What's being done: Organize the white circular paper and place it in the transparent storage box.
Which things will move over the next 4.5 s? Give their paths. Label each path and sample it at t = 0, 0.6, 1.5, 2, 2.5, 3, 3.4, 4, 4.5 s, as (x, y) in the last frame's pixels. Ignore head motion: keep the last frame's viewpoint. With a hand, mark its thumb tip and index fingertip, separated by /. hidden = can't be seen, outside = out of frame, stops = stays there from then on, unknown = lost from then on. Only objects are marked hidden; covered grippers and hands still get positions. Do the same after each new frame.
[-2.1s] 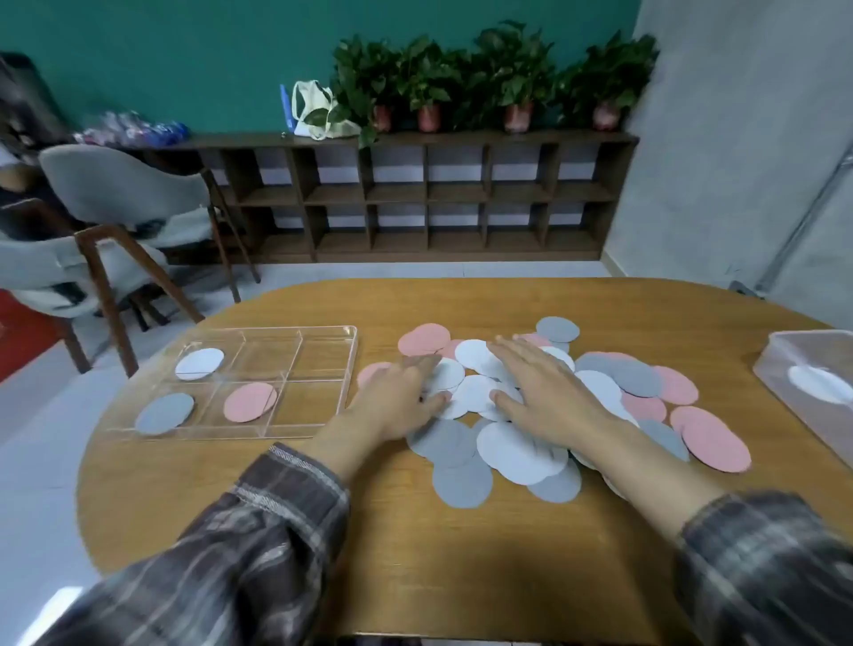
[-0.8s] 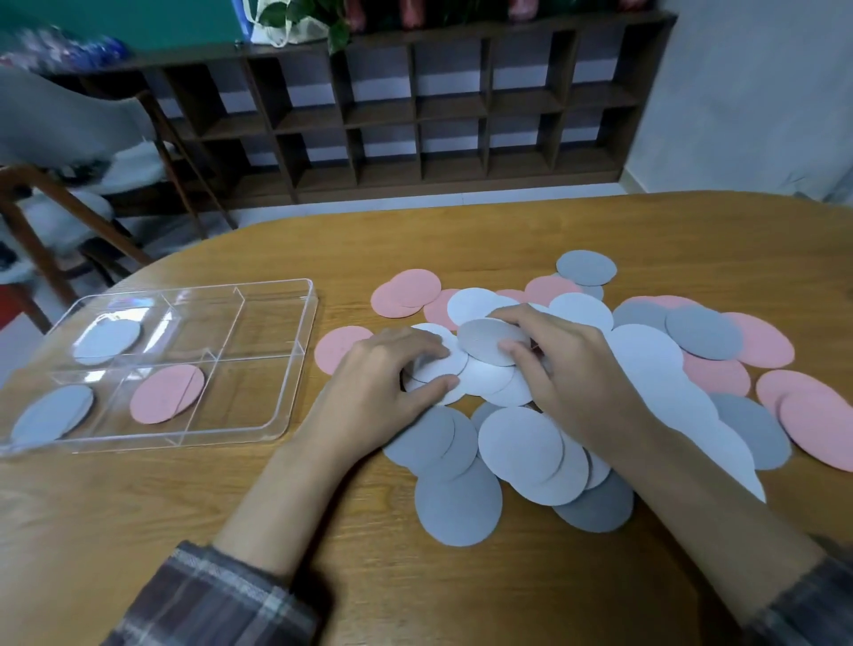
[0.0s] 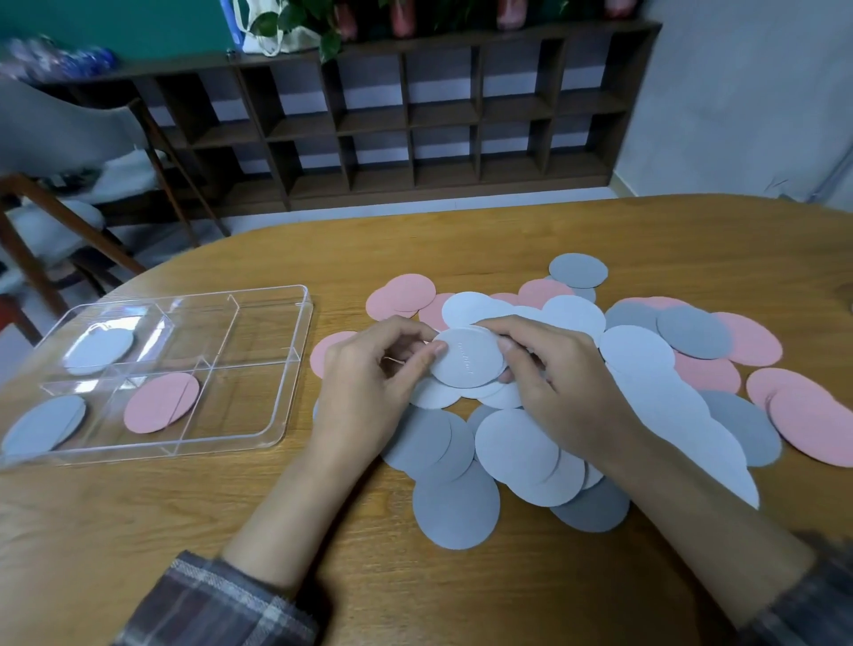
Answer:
stack of white paper circles: (469, 357) (486, 346) (470, 349) (490, 341) (493, 338) (493, 338) (481, 348) (528, 332) (520, 328)
left hand: (437, 347)/(431, 345) (439, 371)/(429, 345) (436, 348)/(439, 327) (466, 396)/(450, 359) (435, 374)/(443, 339) (404, 344)/(414, 337) (434, 345)/(437, 324) (500, 394)/(479, 353) (459, 337)/(459, 347)
right hand: (511, 337)/(476, 330) (510, 338)/(494, 324) (514, 330)/(481, 325) (512, 330)/(499, 315) (517, 328)/(497, 310) (518, 330)/(496, 303) (511, 329)/(476, 310) (548, 328)/(521, 301) (548, 325)/(515, 299)

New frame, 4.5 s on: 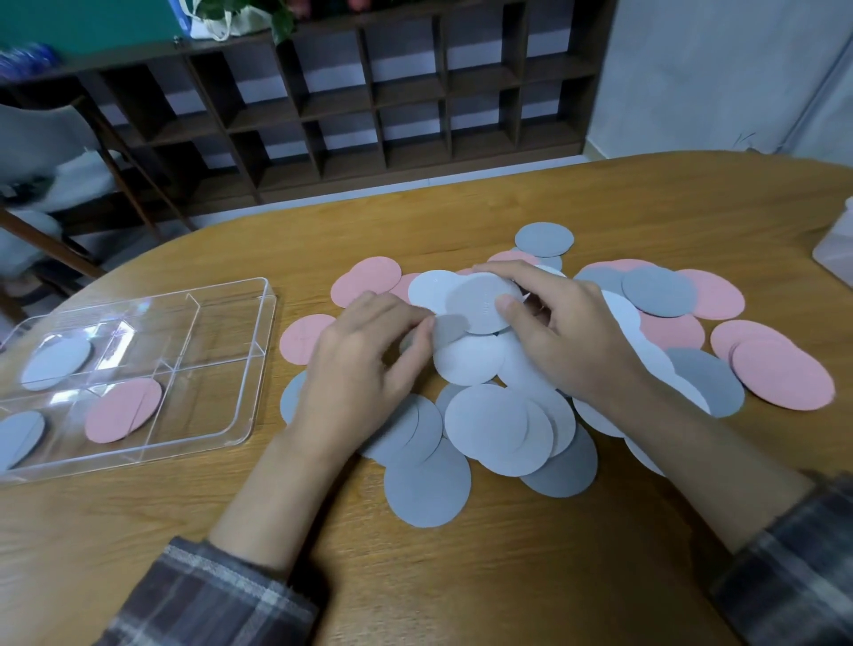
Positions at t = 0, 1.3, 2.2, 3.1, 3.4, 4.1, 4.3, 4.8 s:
stack of white paper circles: (482, 302) (493, 299) (495, 303) (474, 319) (490, 311) (490, 308) (485, 314) (476, 327)
left hand: (419, 317)/(421, 327) (447, 323)/(442, 316) (506, 417)/(497, 381) (455, 313)/(430, 318) (506, 359)/(468, 359) (479, 352)/(459, 347) (451, 323)/(434, 310) (467, 322)/(443, 335)
right hand: (510, 297)/(475, 273) (522, 288)/(487, 272) (517, 295)/(491, 276) (491, 312)/(465, 283) (508, 305)/(489, 283) (509, 300)/(483, 267) (510, 300)/(472, 274) (490, 324)/(468, 288)

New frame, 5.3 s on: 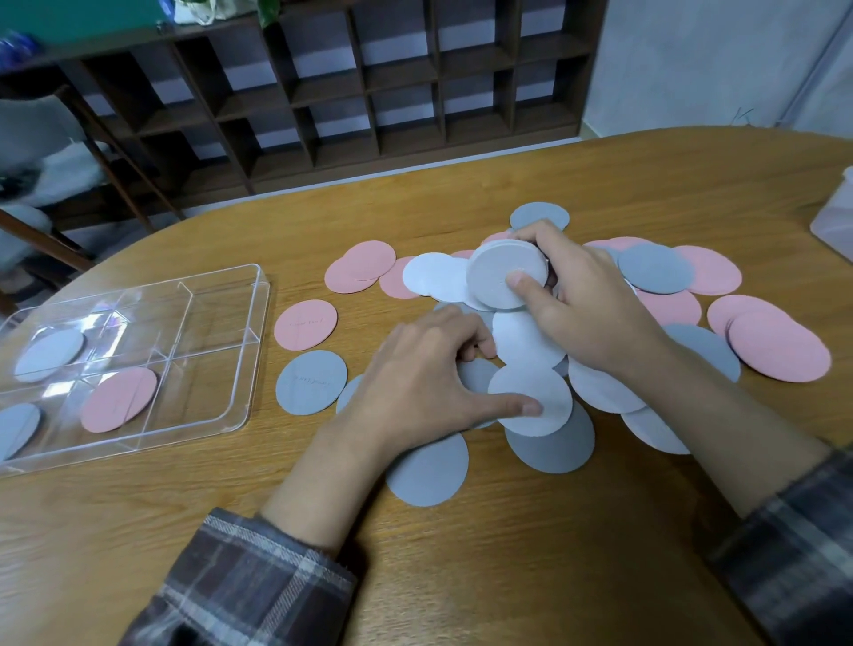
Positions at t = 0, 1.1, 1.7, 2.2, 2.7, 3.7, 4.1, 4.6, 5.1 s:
stack of white paper circles: (507, 274) (484, 305) (520, 264) (513, 267) (498, 280) (533, 262) (521, 271) (503, 280) (480, 293)
left hand: (537, 407)/(488, 362) (455, 302)/(436, 307) (526, 372)/(509, 341) (511, 342)/(512, 339) (458, 312)/(454, 295) (530, 373)/(528, 322) (504, 341)/(485, 335) (440, 289)/(450, 290) (447, 294)/(441, 284)
right hand: (515, 274)/(508, 255) (515, 277)/(472, 261) (534, 261)/(515, 231) (527, 263)/(507, 239) (518, 269)/(485, 263) (542, 261)/(531, 242) (529, 270)/(514, 247) (516, 282)/(496, 265) (508, 276)/(470, 258)

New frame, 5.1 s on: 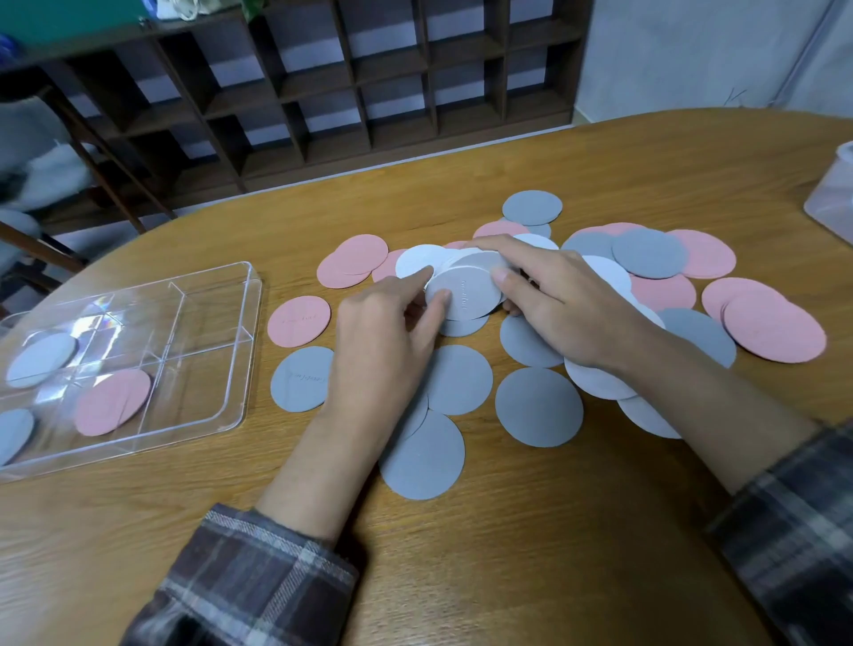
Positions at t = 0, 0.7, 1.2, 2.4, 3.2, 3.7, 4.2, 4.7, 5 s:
stack of white paper circles: (473, 282) (461, 286) (480, 275) (499, 252) (474, 283) (499, 261) (489, 265) (469, 280) (461, 286)
left hand: (440, 285)/(434, 275) (436, 281)/(434, 305) (456, 288)/(446, 270) (448, 285)/(451, 292) (448, 285)/(439, 268) (467, 319)/(448, 288) (439, 280)/(435, 297) (432, 279)/(430, 259) (439, 283)/(428, 250)
right hand: (501, 265)/(462, 248) (479, 287)/(469, 222) (506, 275)/(485, 259) (525, 251)/(494, 209) (487, 281)/(464, 228) (514, 264)/(496, 231) (509, 269)/(482, 237) (500, 274)/(466, 256) (496, 276)/(455, 246)

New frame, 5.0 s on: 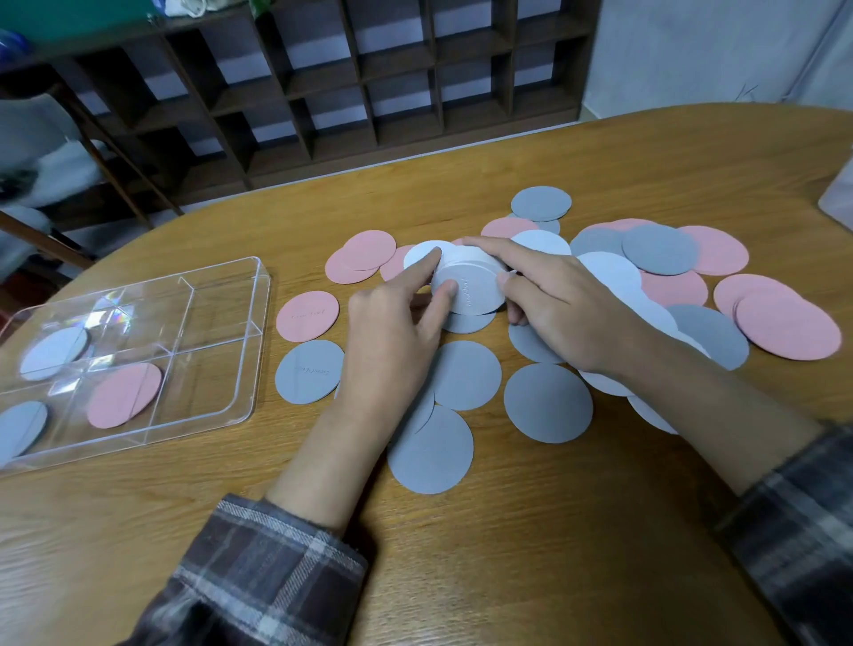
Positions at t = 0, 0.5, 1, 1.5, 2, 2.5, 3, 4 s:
stack of white paper circles: (471, 281) (473, 281) (482, 295) (265, 321) (64, 302) (123, 312) (128, 321) (134, 320)
left hand: (448, 278)/(438, 245) (445, 283)/(438, 252) (455, 304)/(447, 282) (232, 332)/(218, 312) (15, 309)/(18, 300) (85, 306)/(93, 311) (90, 315)/(93, 307) (460, 261)/(454, 243)
right hand: (506, 271)/(464, 241) (492, 281)/(470, 240) (507, 299)/(495, 271) (295, 319)/(294, 292) (83, 291)/(88, 269) (123, 299)/(143, 288) (134, 297)/(138, 278) (539, 247)/(512, 233)

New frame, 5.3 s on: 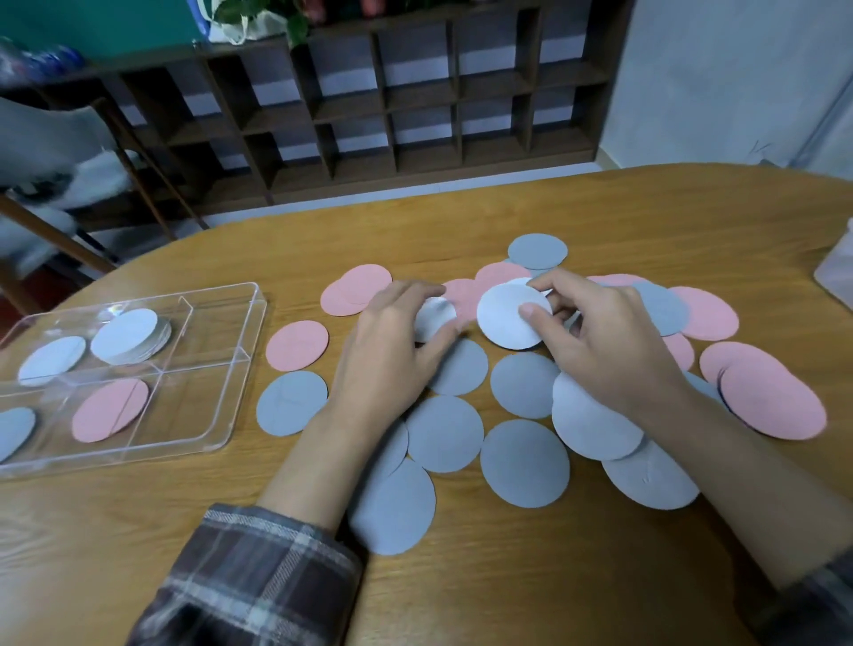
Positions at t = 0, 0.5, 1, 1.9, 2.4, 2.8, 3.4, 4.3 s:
stack of white paper circles: (514, 314) (524, 306) (506, 315) (571, 272) (549, 283) (514, 308) (541, 296) (560, 282)
left hand: (460, 320)/(445, 298) (439, 302)/(440, 322) (462, 307)/(462, 307) (525, 344)/(518, 298) (493, 311)/(490, 318) (474, 303)/(481, 291) (501, 303)/(502, 306) (487, 307)/(475, 328)
right hand: (532, 306)/(527, 299) (542, 303)/(536, 290) (537, 303)/(513, 305) (597, 267)/(582, 262) (580, 277)/(556, 276) (545, 289)/(515, 292) (563, 286)/(544, 280) (584, 274)/(564, 265)

